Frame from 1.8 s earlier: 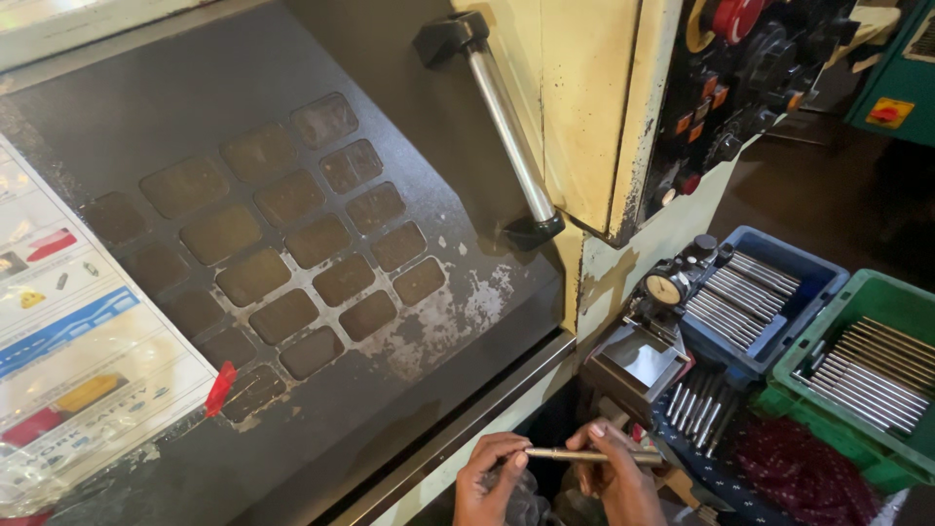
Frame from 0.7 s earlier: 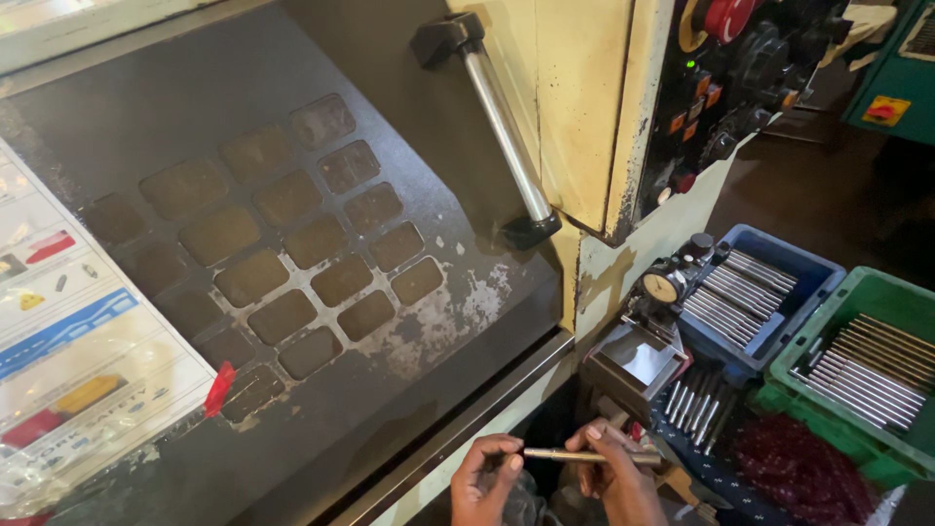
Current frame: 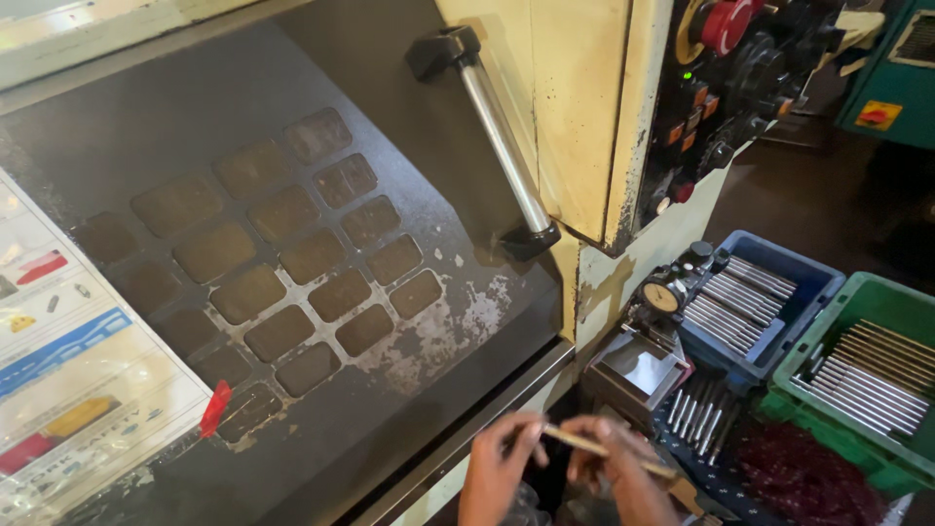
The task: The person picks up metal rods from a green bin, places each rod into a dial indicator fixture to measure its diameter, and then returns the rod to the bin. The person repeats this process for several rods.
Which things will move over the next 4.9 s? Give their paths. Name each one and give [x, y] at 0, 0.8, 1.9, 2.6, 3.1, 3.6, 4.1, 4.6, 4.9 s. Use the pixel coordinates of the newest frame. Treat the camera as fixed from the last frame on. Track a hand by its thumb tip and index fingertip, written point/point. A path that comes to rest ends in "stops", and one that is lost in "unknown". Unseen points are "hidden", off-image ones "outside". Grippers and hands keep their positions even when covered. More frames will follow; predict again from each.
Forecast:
grey sliding machine door with window grid and handle: [311, 256] [317, 254] outside outside stops
metal rod: [608, 451] [614, 372] [303, 462] [186, 400] [187, 384] [188, 370] [157, 365] [161, 363] [166, 363]
metal rod: hidden hidden hidden [156, 368] [173, 359] [189, 351] [188, 355] [196, 349] [201, 346]
left hand: [535, 425]/[542, 421] [542, 177]/[525, 180] [111, 425]/[94, 436] outside outside outside outside outside outside
right hand: [603, 421]/[572, 434] [620, 351]/[594, 323] [342, 412]/[313, 409] [196, 357]/[188, 367] [216, 311]/[208, 318] [192, 324]/[189, 330] [180, 346]/[189, 340] stops

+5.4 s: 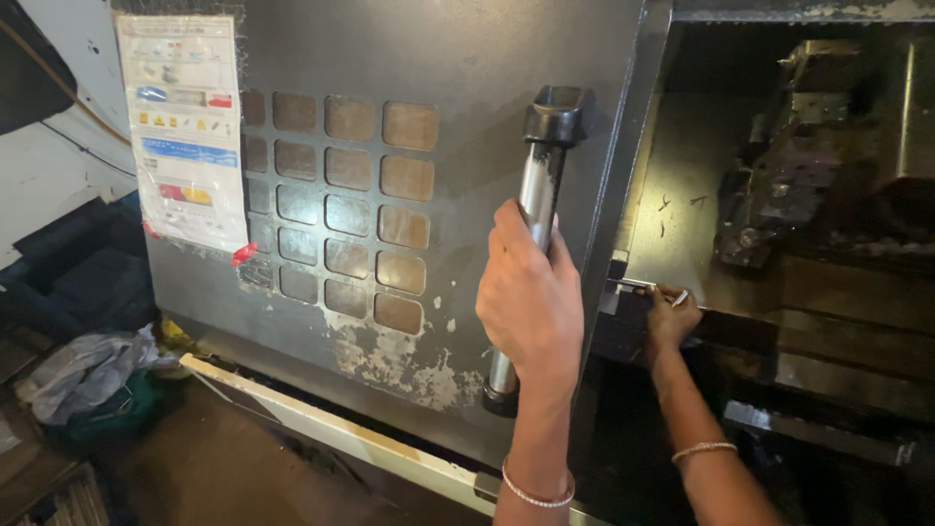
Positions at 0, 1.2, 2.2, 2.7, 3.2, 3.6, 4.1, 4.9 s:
metal rod: [637, 285] [654, 306] hidden hidden hidden hidden hidden hidden
metal rod: [679, 300] outside hidden hidden hidden hidden hidden hidden
left hand: [551, 228]/[512, 207] [541, 337]/[528, 307] unknown
right hand: [651, 279]/[661, 281] [626, 477]/[625, 498] unknown

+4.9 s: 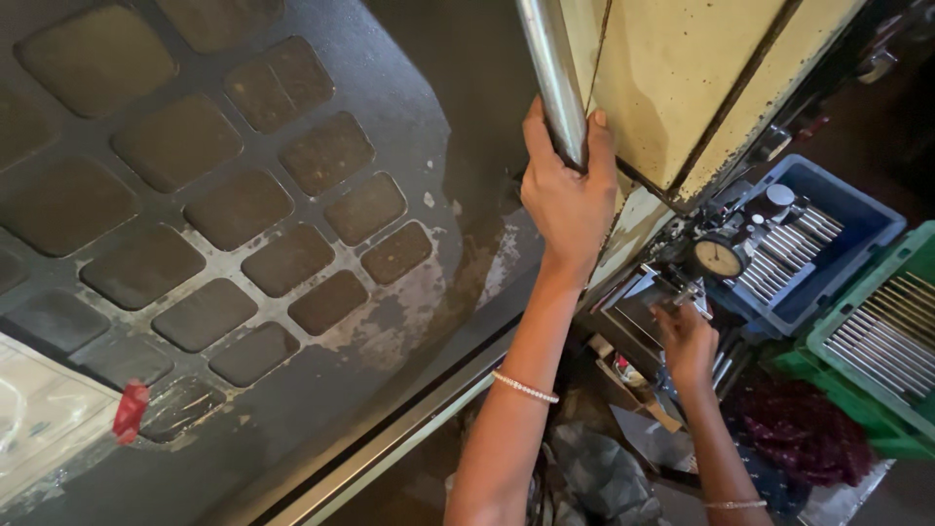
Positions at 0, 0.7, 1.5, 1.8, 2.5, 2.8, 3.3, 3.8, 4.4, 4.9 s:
metal rod: [675, 302] [679, 290] [671, 306] [677, 293] [679, 287] [675, 297] [682, 286] [687, 287] [682, 289] [636, 391]
left hand: [598, 117]/[548, 94] [595, 119]/[549, 94] [595, 117]/[548, 93] [596, 119]/[549, 96] [595, 119]/[549, 91] [592, 122]/[549, 94] [594, 120]/[548, 94] [594, 118]/[550, 94] [594, 127]/[547, 104] [583, 376]/[578, 350]
right hand: [658, 311]/[665, 306] [663, 297]/[671, 293] [651, 315]/[657, 307] [659, 302]/[665, 298] [661, 298]/[668, 295] [657, 310]/[665, 303] [664, 295]/[670, 293] [681, 292]/[680, 289] [682, 292]/[693, 278] [627, 392]/[628, 378]

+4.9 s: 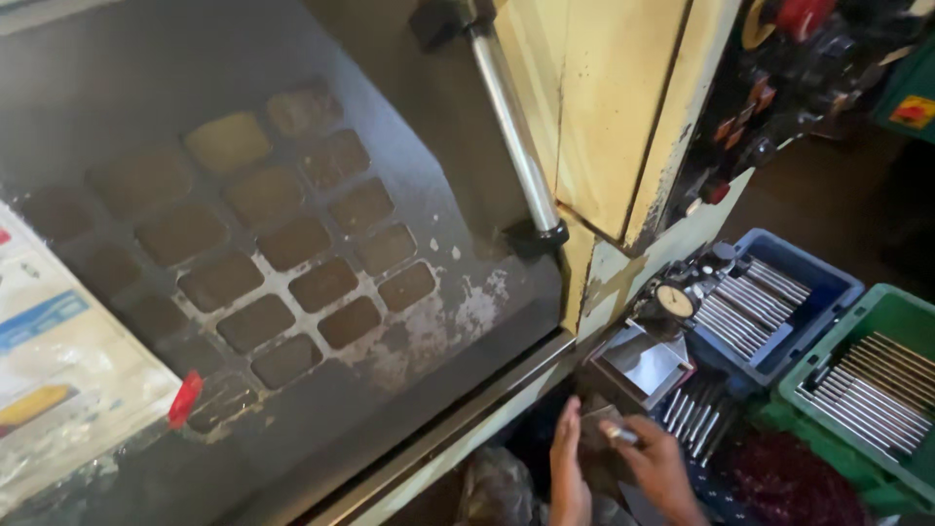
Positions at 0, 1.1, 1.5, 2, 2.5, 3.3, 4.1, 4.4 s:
metal rod: [624, 435] [572, 514] outside outside outside [613, 516] [600, 494] [571, 513]
small flat metal snap gauge: [596, 424] [558, 515] outside outside outside [509, 512] outside [554, 521]
left hand: [571, 414]/[567, 392] [535, 506]/outside outside outside outside [511, 519]/[521, 510] [553, 522]/outside [529, 508]/[550, 524]
right hand: [616, 436]/[616, 423] [586, 514]/[584, 506] outside outside outside [582, 525]/[583, 520] [603, 493]/[592, 503] outside/[583, 501]

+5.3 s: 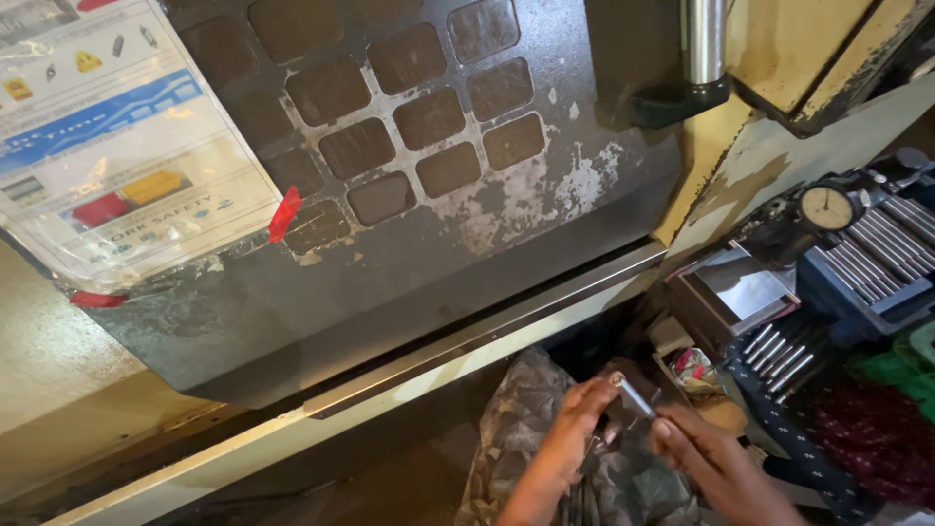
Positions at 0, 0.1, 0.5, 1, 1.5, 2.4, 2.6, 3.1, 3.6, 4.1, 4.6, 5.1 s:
metal rod: [644, 406] [644, 410] [639, 416] [670, 428] [598, 405] [788, 251] [766, 247] [878, 251] [826, 262] hidden hidden hidden
small flat metal snap gauge: [630, 396] [631, 400] [626, 406] [569, 427] [576, 424] hidden hidden hidden hidden hidden hidden hidden
metal rod: hidden hidden hidden hidden hidden hidden hidden hidden hidden [781, 348] [715, 373] [629, 383]
left hand: [609, 383]/[622, 392] [612, 385]/[625, 395] [609, 383]/[616, 404] [565, 388]/[573, 408] [561, 372]/[591, 383] [663, 337]/[673, 333] [666, 341]/[673, 342] [713, 355]/[721, 356] [761, 379]/[750, 360] [747, 360]/[740, 370] [670, 369]/[682, 368] [605, 381]/[628, 372]
right hand: [662, 428]/[652, 438] [663, 431]/[655, 447] [657, 446]/[652, 421] [636, 422]/[650, 439] [602, 420]/[613, 399] [781, 261]/[798, 263] [765, 251]/[778, 244] [856, 248]/[866, 248] [822, 238]/[822, 242] [816, 345]/[822, 343] [698, 373]/[702, 362] [645, 360]/[628, 377]

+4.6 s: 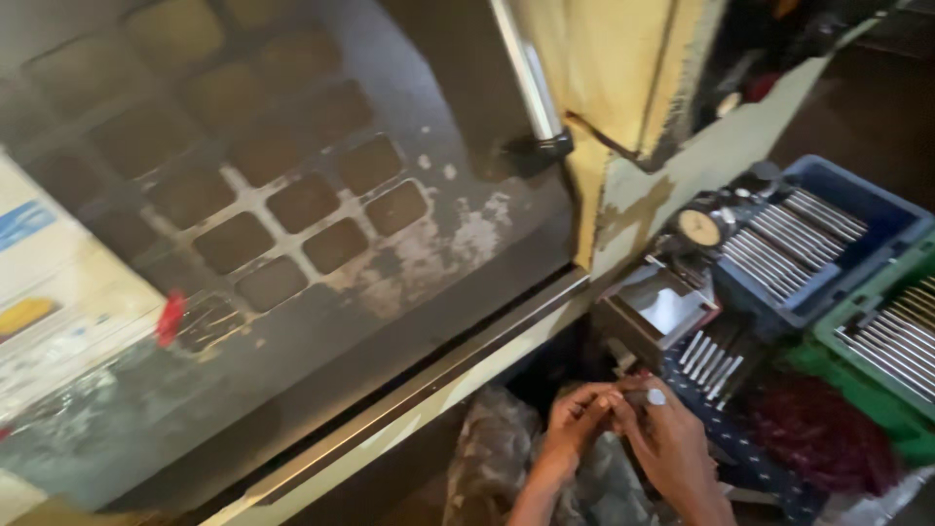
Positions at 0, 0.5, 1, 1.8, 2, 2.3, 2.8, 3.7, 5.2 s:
metal rod: [643, 396] [555, 424] [548, 434] [530, 430] [572, 425] [546, 407] [530, 402] stops
left hand: [604, 397]/[617, 393] [524, 430]/[549, 415] [510, 431]/[524, 436] [472, 432]/[486, 420] [445, 424]/[486, 401] [423, 402]/[494, 379] [507, 424]/[514, 392] [519, 436]/[521, 403] [483, 402]/[508, 380]
right hand: [623, 401]/[627, 389] [573, 395]/[559, 416] [589, 407]/[564, 412] [537, 398]/[539, 394] [583, 396]/[546, 419] [554, 368]/[512, 396] [553, 394]/[538, 373] [552, 372]/[539, 379] [580, 374]/[544, 386]

